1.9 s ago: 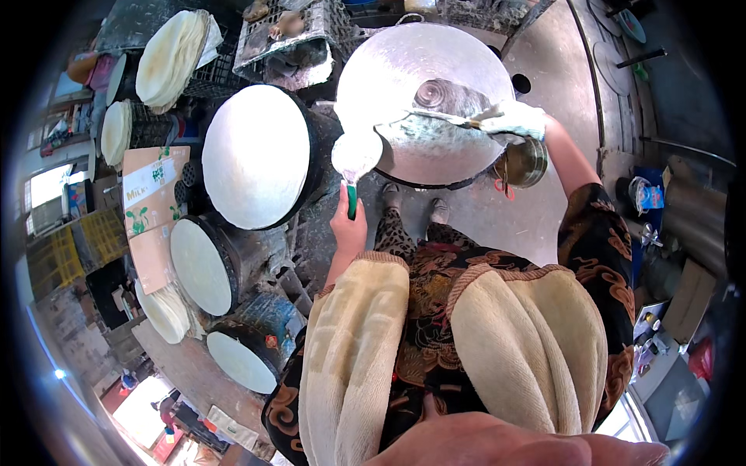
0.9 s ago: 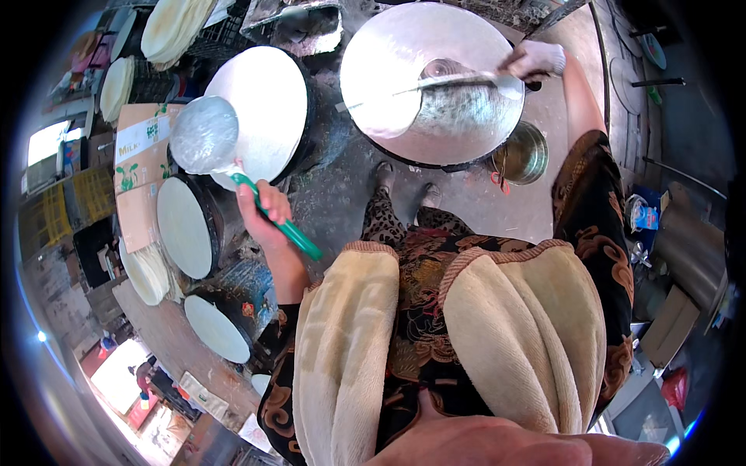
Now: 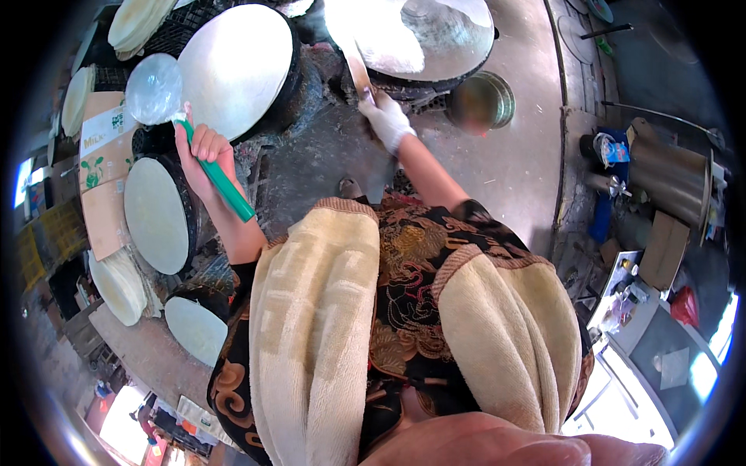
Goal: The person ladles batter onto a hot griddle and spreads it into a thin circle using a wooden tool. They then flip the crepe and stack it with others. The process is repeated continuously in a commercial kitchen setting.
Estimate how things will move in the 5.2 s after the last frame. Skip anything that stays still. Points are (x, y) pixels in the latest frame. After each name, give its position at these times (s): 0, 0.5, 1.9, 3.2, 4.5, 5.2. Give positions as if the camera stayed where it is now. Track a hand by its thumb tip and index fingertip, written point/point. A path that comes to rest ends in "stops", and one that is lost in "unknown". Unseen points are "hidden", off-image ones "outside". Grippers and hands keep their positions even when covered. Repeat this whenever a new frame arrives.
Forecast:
metal ladle with green handle: (179, 120) (162, 148) (232, 78) (308, 65) (357, 26) (295, 140)
long flat wooden spreader: (353, 61) (438, 52) (456, 36) (438, 27) (448, 36) (479, 68)
left hand: (178, 133)/(191, 103) (162, 157)/(170, 130) (231, 91)/(252, 77) (303, 69)/(305, 85) (359, 23)/(355, 43) (291, 135)/(302, 135)
right hand: (365, 105)/(369, 103) (443, 110)/(448, 107) (491, 90)/(495, 90) (447, 67)/(443, 62) (455, 75)/(452, 66) (442, 87)/(436, 84)

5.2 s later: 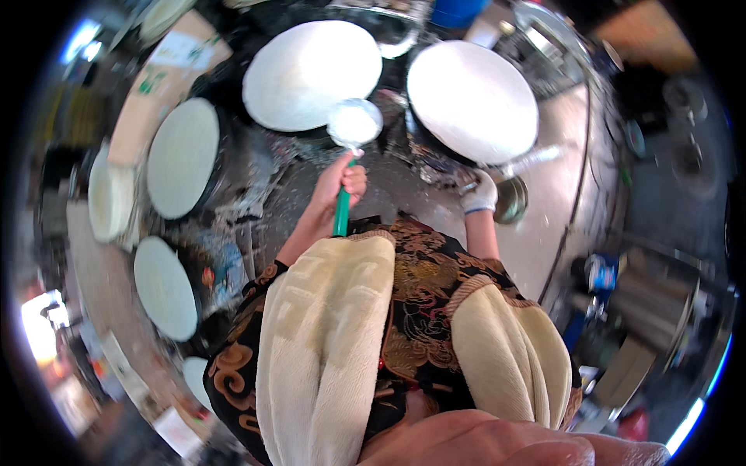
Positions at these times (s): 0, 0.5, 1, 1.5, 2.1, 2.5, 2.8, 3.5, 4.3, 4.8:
metal ladle with green handle: (351, 157) (341, 190) (278, 288) (240, 363) (307, 415) (320, 416) (338, 428) (287, 426) (252, 420) (241, 412)
long flat wooden spreader: (513, 165) (584, 121) (319, 130) (240, 376) (313, 422) (326, 419) (345, 431) (293, 430) (256, 425) (245, 416)
left hand: (350, 151)/(358, 156) (335, 184)/(344, 179) (274, 284)/(285, 290) (247, 358)/(254, 363) (304, 411)/(315, 413) (319, 414)/(330, 412) (336, 424)/(346, 422) (289, 424)/(298, 426) (253, 419)/(264, 424) (244, 411)/(249, 414)
right hand: (476, 170)/(472, 166) (551, 122)/(546, 118) (348, 151)/(331, 144) (234, 320)/(246, 321) (208, 259)/(210, 267) (263, 374)/(264, 369) (272, 397)/(270, 397) (218, 325)/(219, 318) (212, 261)/(213, 264) (213, 196)/(213, 196)

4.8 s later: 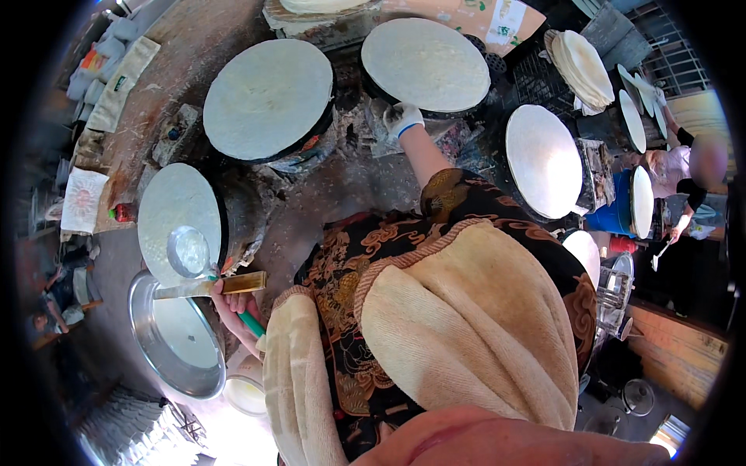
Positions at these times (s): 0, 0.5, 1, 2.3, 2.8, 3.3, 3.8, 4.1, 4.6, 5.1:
metal ladle with green handle: (212, 278) (218, 243) (230, 230) (234, 258) (243, 303) (185, 348) (164, 407) (173, 366) (167, 312) (176, 330)
long flat wooden spreader: (211, 287) (215, 253) (228, 239) (230, 267) (217, 334) (152, 228) (138, 221) (150, 330) (146, 299) (157, 314)
yellow plastic scraper: (253, 385) (253, 385) (253, 385) (253, 385) (253, 385) (253, 385) (253, 385) (253, 385) (252, 379) (250, 404)
left hand: (216, 280)/(219, 289) (220, 251)/(221, 265) (232, 233)/(231, 241) (247, 255)/(249, 269) (248, 301)/(258, 309) (198, 351)/(182, 352) (171, 400)/(165, 405) (172, 362)/(172, 359) (247, 379)/(250, 382) (247, 402)/(250, 400)
right hand: (396, 106)/(398, 107) (409, 127)/(408, 128) (523, 221)/(514, 215) (356, 179)/(363, 176) (278, 301)/(250, 286) (215, 275)/(222, 278) (193, 289)/(190, 286) (201, 348)/(202, 345) (197, 322)/(199, 319) (199, 341)/(202, 339)

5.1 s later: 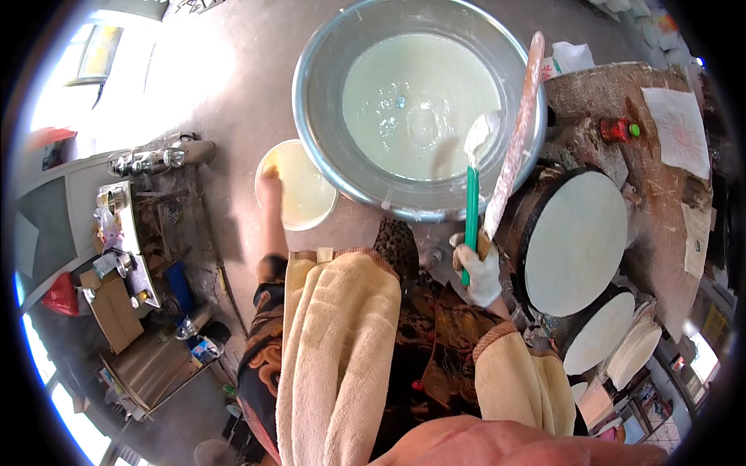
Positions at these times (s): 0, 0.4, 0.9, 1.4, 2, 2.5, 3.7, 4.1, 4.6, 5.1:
metal ladle with green handle: (473, 171) (516, 158) (551, 176) (570, 210) (562, 163) (562, 160) (502, 214) (508, 232) (559, 320) (573, 358)
long flat wooden spreader: (513, 151) (558, 162) (594, 193) (606, 232) (613, 171) (617, 168) (534, 189) (523, 209) (577, 306) (572, 392)
yellow plastic scraper: (272, 172) (343, 100) (375, 188) (492, 106) (363, 35) (353, 129) hidden hidden hidden hidden
left hand: (274, 169)/(276, 168) (345, 84)/(345, 76) (378, 176)/(375, 175) (479, 108)/(482, 108) (376, 36)/(379, 39) (360, 116)/(362, 117) (311, 169)/(313, 171) (292, 179)/(287, 178) (532, 308)/(540, 300) (572, 360)/(571, 361)
right hand: (463, 248)/(458, 242) (488, 233)/(486, 226) (510, 239)/(508, 229) (523, 252)/(522, 246) (519, 216)/(519, 213) (515, 240)/(515, 227) (472, 291)/(468, 281) (473, 309)/(472, 295) (503, 363)/(506, 349) (525, 395)/(522, 383)

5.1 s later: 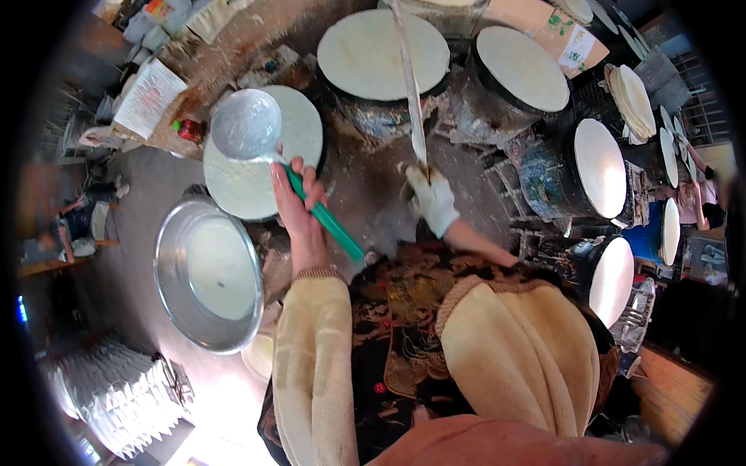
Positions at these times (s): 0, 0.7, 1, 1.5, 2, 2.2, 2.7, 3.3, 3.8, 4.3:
metal ladle with green handle: (281, 167) (354, 131) (362, 116) (335, 168) (332, 181) (332, 177) (331, 180) (333, 165) (338, 160) (319, 173)
long flat wooden spreader: (410, 87) (333, 70) (329, 113) (333, 177) (331, 191) (329, 187) (329, 189) (326, 174) (331, 168) (302, 186)
large thin round crepe: (382, 55) (382, 55) (382, 55) (382, 55) (378, 67) (383, 61) (388, 38) outside outside outside
left hand: (282, 167)/(296, 159) (350, 130)/(354, 123) (366, 116)/(368, 117) (343, 167)/(335, 159) (339, 179)/(332, 172) (339, 179)/(330, 172) (338, 177)/(334, 171) (339, 163)/(333, 156) (343, 160)/(337, 156) (323, 163)/(321, 164)
right hand: (410, 171)/(404, 175) (399, 107)/(387, 90) (397, 125)/(379, 113) (419, 29)/(426, 22) (420, 38)/(423, 36) (421, 34)/(424, 33) outside outside outside (371, 91)/(350, 87)

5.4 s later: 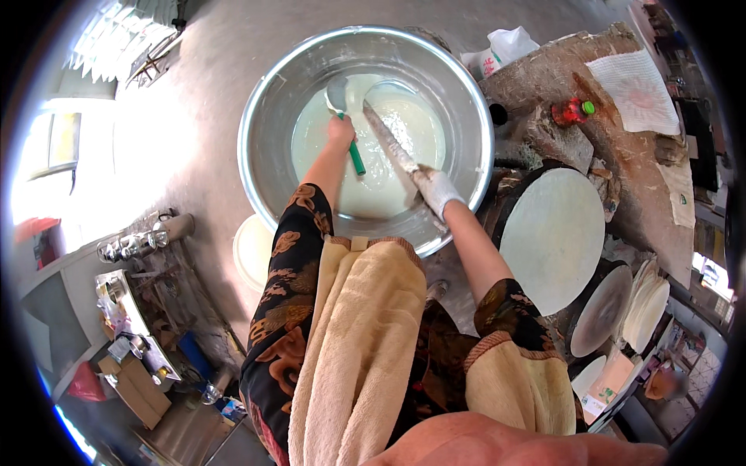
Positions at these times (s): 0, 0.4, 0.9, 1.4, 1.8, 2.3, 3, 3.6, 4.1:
metal ladle with green handle: (342, 116) (304, 158) (346, 121) (338, 184) (151, 376) (286, 253) (321, 291) (536, 304) (619, 363)
long flat wooden spreader: (394, 148) (412, 171) (385, 158) (415, 259) (536, 417) (457, 297) (487, 293) (577, 332) (580, 370)
left hand: (348, 117)/(346, 123) (310, 161)/(308, 168) (353, 120)/(352, 123) (345, 173)/(345, 183) (133, 417)/(136, 325) (285, 235)/(297, 243) (323, 287)/(340, 287) (540, 304)/(540, 307) (617, 365)/(615, 366)
right hand: (417, 172)/(414, 172) (461, 207)/(458, 194) (408, 188)/(402, 184) (444, 304)/(429, 280) (551, 411)/(527, 393) (496, 330)/(479, 307) (523, 326)/(504, 327) (568, 380)/(568, 363) (555, 397)/(551, 387)

